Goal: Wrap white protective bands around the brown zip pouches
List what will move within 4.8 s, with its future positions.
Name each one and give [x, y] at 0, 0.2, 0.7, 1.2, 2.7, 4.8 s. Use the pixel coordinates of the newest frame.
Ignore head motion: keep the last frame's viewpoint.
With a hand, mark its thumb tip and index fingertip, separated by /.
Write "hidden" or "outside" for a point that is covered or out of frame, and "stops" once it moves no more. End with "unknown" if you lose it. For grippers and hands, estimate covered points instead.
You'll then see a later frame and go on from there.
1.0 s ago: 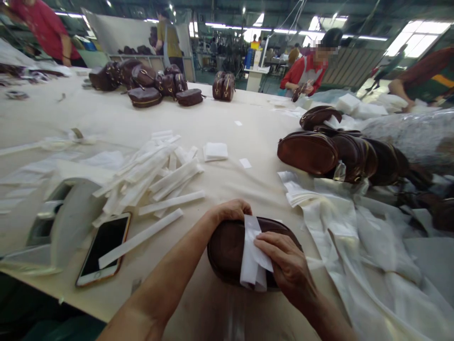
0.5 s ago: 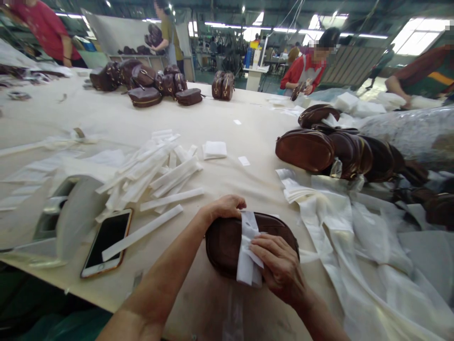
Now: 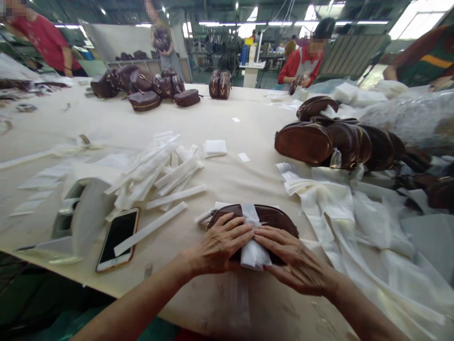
brown zip pouch: [253, 232] [251, 230] [249, 214] [250, 208] [250, 209] hidden
white protective band: [253, 237] [251, 235] [247, 218] [249, 209] [251, 209] hidden
left hand: [246, 264]/[255, 234] [242, 246]/[255, 233] [239, 231]/[250, 222] [243, 234]/[252, 229] [251, 232]/[255, 226] unknown
right hand: [267, 265]/[251, 237] [278, 259]/[253, 237] [260, 234]/[246, 225] [259, 230]/[246, 217] [260, 231]/[250, 215] unknown

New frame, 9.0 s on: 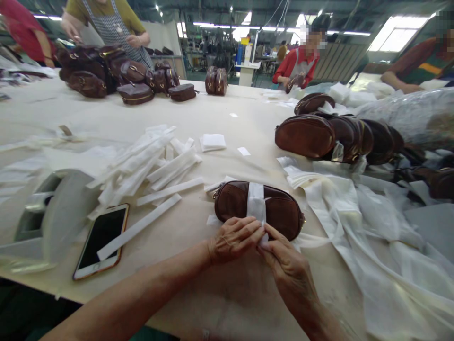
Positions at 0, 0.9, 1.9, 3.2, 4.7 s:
white protective band: [257, 213] [255, 222] [255, 222] [250, 207] [255, 199]
left hand: [254, 243]/[263, 231] [255, 243]/[261, 240] [255, 243]/[260, 241] [253, 245]/[255, 216] [254, 230]/[260, 215]
right hand: [263, 247]/[258, 251] [263, 297]/[245, 293] [267, 306]/[248, 299] [265, 222]/[255, 223] [258, 197]/[254, 201]

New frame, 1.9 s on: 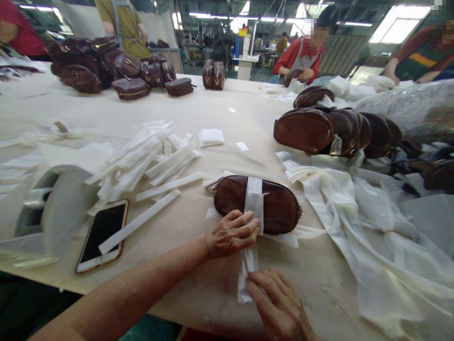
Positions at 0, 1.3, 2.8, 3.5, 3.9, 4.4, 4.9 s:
brown zip pouch: [256, 206] [252, 198] [257, 199] [260, 200] [253, 196] stops
white protective band: [254, 214] [249, 200] [254, 192] [260, 197] [261, 196] [260, 198] [258, 199]
left hand: [254, 235]/[259, 232] [252, 236]/[254, 208] [253, 222]/[259, 208] [267, 226]/[261, 213] [263, 221]/[264, 209] [262, 221]/[264, 210] [257, 223]/[261, 211]
right hand: [265, 292]/[247, 286] [263, 214]/[253, 215] [257, 190]/[253, 194] [314, 189]/[314, 189] outside unknown

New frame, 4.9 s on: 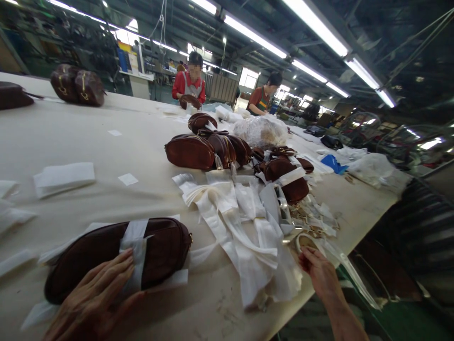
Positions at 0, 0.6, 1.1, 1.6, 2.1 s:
brown zip pouch: [121, 259] [116, 261] [133, 256] [137, 257] [132, 257]
left hand: [137, 287]/[138, 268] [136, 287]/[135, 271] [141, 294]/[135, 277] stops
right hand: [302, 248]/[302, 250] [299, 263]/[300, 266] [134, 241]/[142, 247] [134, 236]/[137, 237] [138, 216]/[145, 215]

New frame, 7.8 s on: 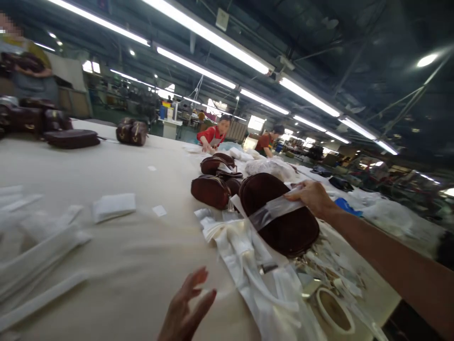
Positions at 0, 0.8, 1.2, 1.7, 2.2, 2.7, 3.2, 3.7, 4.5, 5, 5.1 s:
brown zip pouch: [279, 214] [261, 212] stops
white protective band: [274, 210] [272, 199] [272, 199] [272, 199] [272, 199] [272, 199] [272, 199] [272, 199] hidden hidden hidden
brown zip pouch: hidden [155, 332] [172, 318] [175, 317] [176, 317] [176, 319] [175, 317] [175, 318] stops
white protective band: hidden [165, 330] [169, 321] [171, 322] [170, 326] [172, 324] [171, 323] [171, 323] [170, 325] stops
right hand: [284, 196]/[292, 192] outside/[184, 339] outside outside/[179, 339] outside outside outside outside outside outside outside

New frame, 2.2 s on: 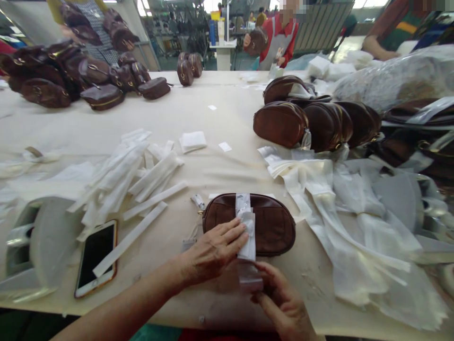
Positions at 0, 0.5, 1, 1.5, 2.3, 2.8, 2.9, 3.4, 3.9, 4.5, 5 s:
left hand: [235, 248]/[248, 237] [235, 250]/[249, 239] [234, 250]/[247, 238] [236, 250]/[248, 237] [237, 250]/[247, 238] [237, 251]/[248, 238] [237, 250]/[248, 238] [244, 277]/[249, 238] [239, 252]/[249, 238] stops
right hand: [257, 292]/[254, 267] [268, 283]/[260, 273] [257, 264]/[254, 266] [259, 267]/[261, 262] [217, 324]/[203, 309] [205, 333]/[210, 332] [209, 327]/[210, 324] [278, 272]/[272, 273] [281, 277]/[269, 268] [261, 238]/[249, 228] [258, 233]/[249, 226]

